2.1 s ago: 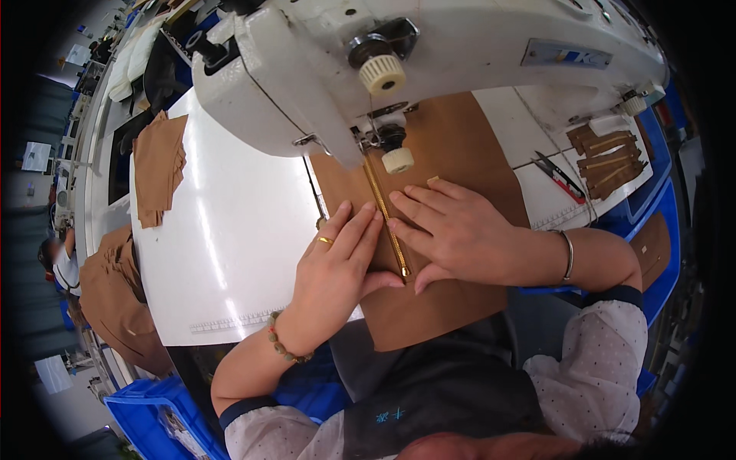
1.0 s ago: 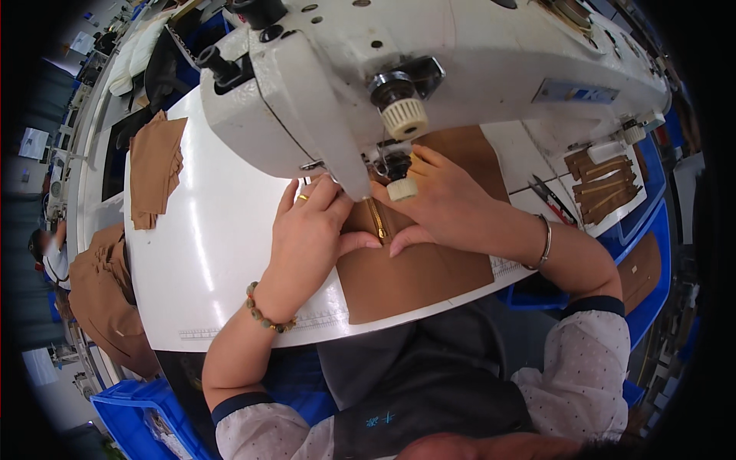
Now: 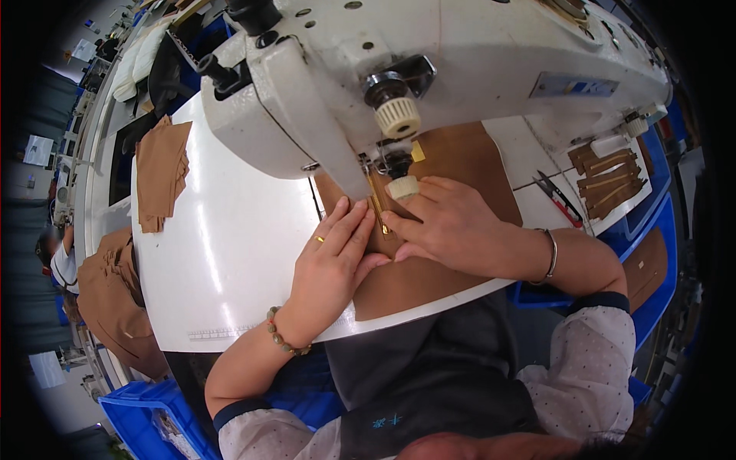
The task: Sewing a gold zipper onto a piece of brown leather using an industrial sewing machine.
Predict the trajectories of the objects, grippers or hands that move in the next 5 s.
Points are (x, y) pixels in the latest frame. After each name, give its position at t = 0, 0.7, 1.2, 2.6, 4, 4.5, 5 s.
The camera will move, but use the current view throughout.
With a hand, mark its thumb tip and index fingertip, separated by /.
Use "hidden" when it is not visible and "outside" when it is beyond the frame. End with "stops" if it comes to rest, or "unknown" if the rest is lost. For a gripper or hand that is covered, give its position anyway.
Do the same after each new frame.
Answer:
brown leather panel with gold zipper: (421, 207) (418, 196) (422, 188) (409, 187) (393, 177) (427, 164) (427, 164)
left hand: (378, 259)/(372, 211) (376, 237)/(358, 193) (375, 241)/(362, 200) (376, 227)/(360, 183) (361, 215)/(367, 201) (357, 210)/(355, 203) (359, 211)/(359, 203)
right hand: (407, 259)/(397, 215) (396, 232)/(388, 191) (400, 237)/(393, 203) (402, 200)/(403, 187) (411, 197)/(396, 187) (412, 195)/(410, 189) (410, 195)/(407, 188)

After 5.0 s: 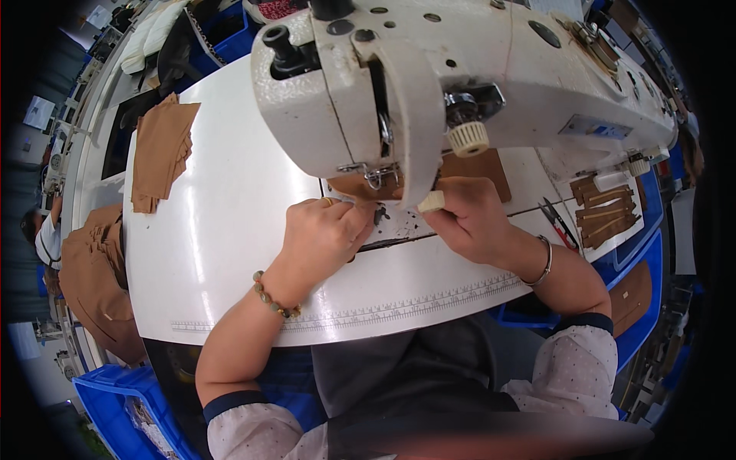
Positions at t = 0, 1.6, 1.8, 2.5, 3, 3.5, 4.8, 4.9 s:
brown leather panel with gold zipper: (439, 178) (430, 194) (432, 191) (437, 188) (436, 186) (427, 190) (429, 186) (431, 185)
sewing machine handwheel: hidden hidden hidden hidden hidden (671, 114) (672, 129) (672, 129)
left hand: (365, 217)/(367, 209) (376, 249)/(365, 195) (376, 244)/(360, 192) (379, 241)/(362, 197) (379, 240)/(364, 190) (387, 229)/(378, 184) (386, 228)/(370, 186) (387, 229)/(369, 185)
right hand: (420, 207)/(418, 200) (393, 242)/(394, 213) (392, 234)/(400, 211) (395, 234)/(397, 208) (392, 230)/(396, 205) unknown

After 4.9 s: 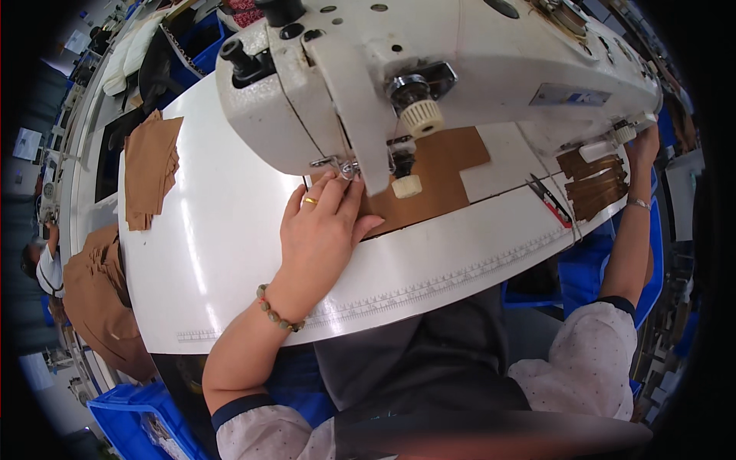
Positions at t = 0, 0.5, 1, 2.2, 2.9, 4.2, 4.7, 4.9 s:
brown leather panel with gold zipper: (414, 172) (414, 168) (431, 202) (437, 212) (436, 213) (429, 206) stops
left hand: (375, 220)/(353, 179) (377, 231)/(364, 194) (398, 299)/(400, 283) (382, 255)/(359, 199) (381, 254)/(355, 199) (380, 240)/(352, 189) stops
right hand: (648, 111)/(638, 103) (479, 158)/(456, 148) (396, 312)/(385, 307) (397, 241)/(385, 190) (394, 239)/(379, 186) (391, 225)/(379, 180) (412, 135)/(410, 120) (412, 139)/(426, 139)

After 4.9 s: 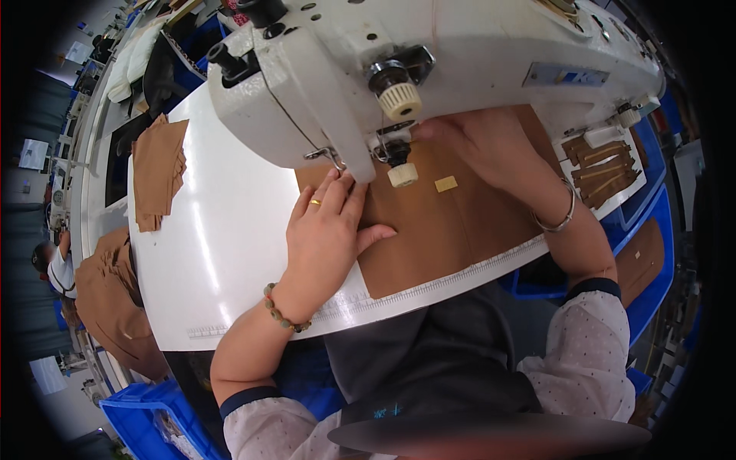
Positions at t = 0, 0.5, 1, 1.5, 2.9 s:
brown leather panel with gold zipper: (430, 193) (435, 188) (431, 199) (426, 283) (421, 286)
red and black thread snips: (566, 197) (566, 197) (566, 197) (566, 197) (382, 250)
left hand: (384, 233)/(359, 180) (383, 227)/(358, 176) (380, 261)/(361, 204) (382, 342)/(364, 296) (315, 263)/(316, 220)

